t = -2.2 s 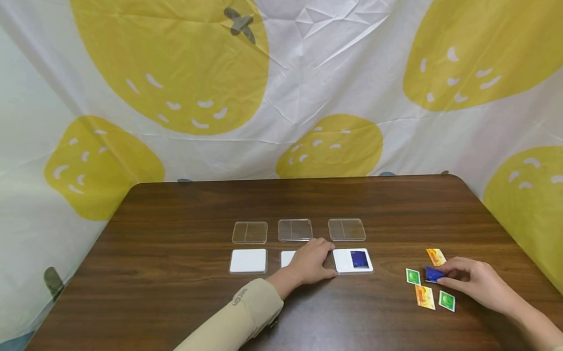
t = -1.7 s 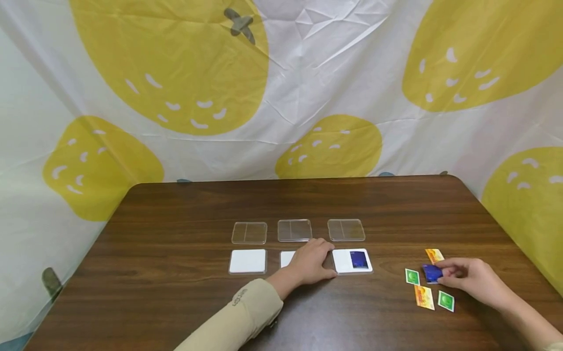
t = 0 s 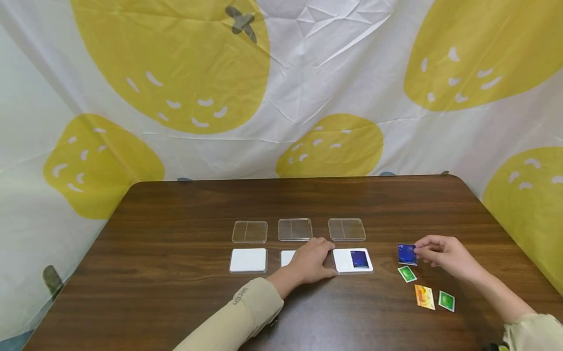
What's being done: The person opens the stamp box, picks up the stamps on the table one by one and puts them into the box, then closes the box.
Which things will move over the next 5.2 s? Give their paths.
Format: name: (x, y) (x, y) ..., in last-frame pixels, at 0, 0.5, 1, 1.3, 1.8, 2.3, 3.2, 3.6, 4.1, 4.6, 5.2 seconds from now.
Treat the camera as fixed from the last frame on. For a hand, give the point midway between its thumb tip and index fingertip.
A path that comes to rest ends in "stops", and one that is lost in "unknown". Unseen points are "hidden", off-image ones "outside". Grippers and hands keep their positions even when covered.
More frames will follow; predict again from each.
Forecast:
dark blue stamp: (407, 254) (379, 252) (353, 256) (347, 257) stops
right hand: (410, 245) (383, 243) (357, 245) (351, 248) (350, 248) (349, 248) (350, 247) (354, 249) (359, 249) (367, 250) (398, 258)

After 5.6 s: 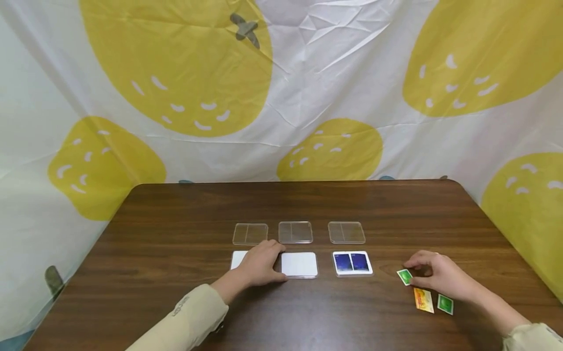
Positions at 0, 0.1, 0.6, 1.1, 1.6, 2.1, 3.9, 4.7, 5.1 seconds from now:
green stamp with white border: (406, 277) (405, 277) (404, 275) (404, 275) (405, 275) (405, 275) (396, 266) (340, 259) (322, 262)
right hand: (401, 269) (400, 270) (400, 270) (400, 269) (404, 264) (402, 268) (398, 257) (346, 250) (328, 252)

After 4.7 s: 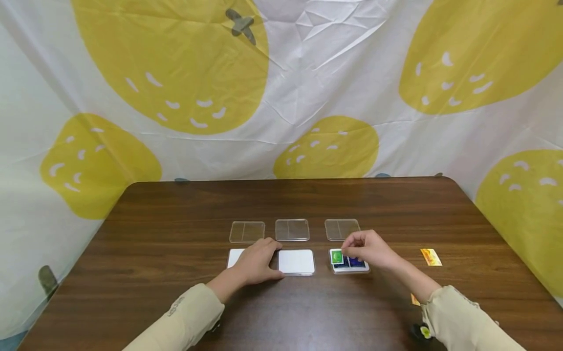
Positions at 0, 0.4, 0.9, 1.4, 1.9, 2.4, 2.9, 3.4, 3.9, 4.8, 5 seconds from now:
green stamp with white border: (337, 256) (319, 259) (310, 262) (309, 261) stops
right hand: (343, 248) (325, 249) (317, 252) (316, 252) (313, 250) (313, 250) (314, 249) (313, 250) (314, 249) (334, 254) (350, 254)

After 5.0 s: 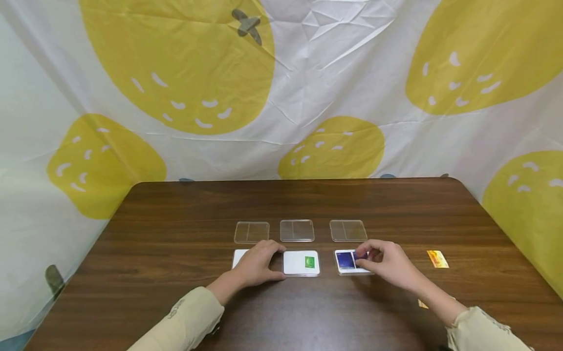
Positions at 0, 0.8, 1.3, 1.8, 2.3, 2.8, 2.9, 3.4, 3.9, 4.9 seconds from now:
green stamp with white border: (448, 302) (448, 302) (448, 301) (447, 301) (448, 301) (449, 299) (449, 298) (451, 296) (449, 291) (365, 256)
right hand: (356, 255) (430, 278) (443, 292) (442, 295) (442, 296) (442, 294) (442, 294) (444, 291) (447, 282) (367, 248)

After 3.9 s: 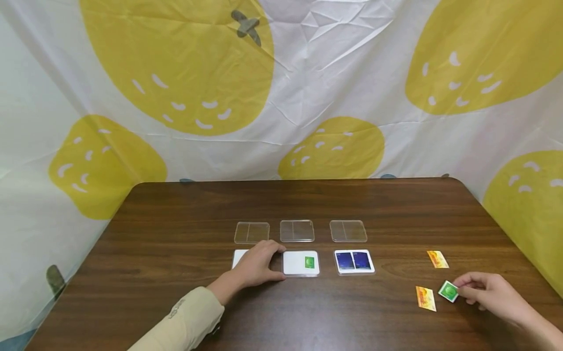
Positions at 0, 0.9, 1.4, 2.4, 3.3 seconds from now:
green stamp with white border: (449, 292) (364, 256) (323, 254) (292, 261) (293, 262)
right hand: (448, 282) (367, 248) (327, 245) (296, 251) (298, 250)

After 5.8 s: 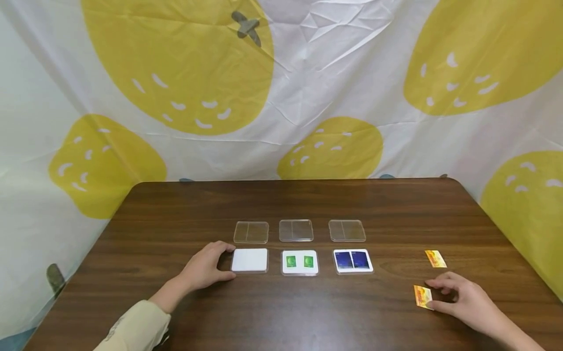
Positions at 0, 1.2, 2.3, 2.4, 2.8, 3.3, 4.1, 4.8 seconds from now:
orange and yellow stamp: (423, 296) (426, 299) (371, 273) (350, 268) (321, 258) (288, 252) (258, 256) (258, 258)
right hand: (420, 286) (424, 284) (377, 262) (357, 256) (330, 247) (298, 241) (271, 244) (270, 245)

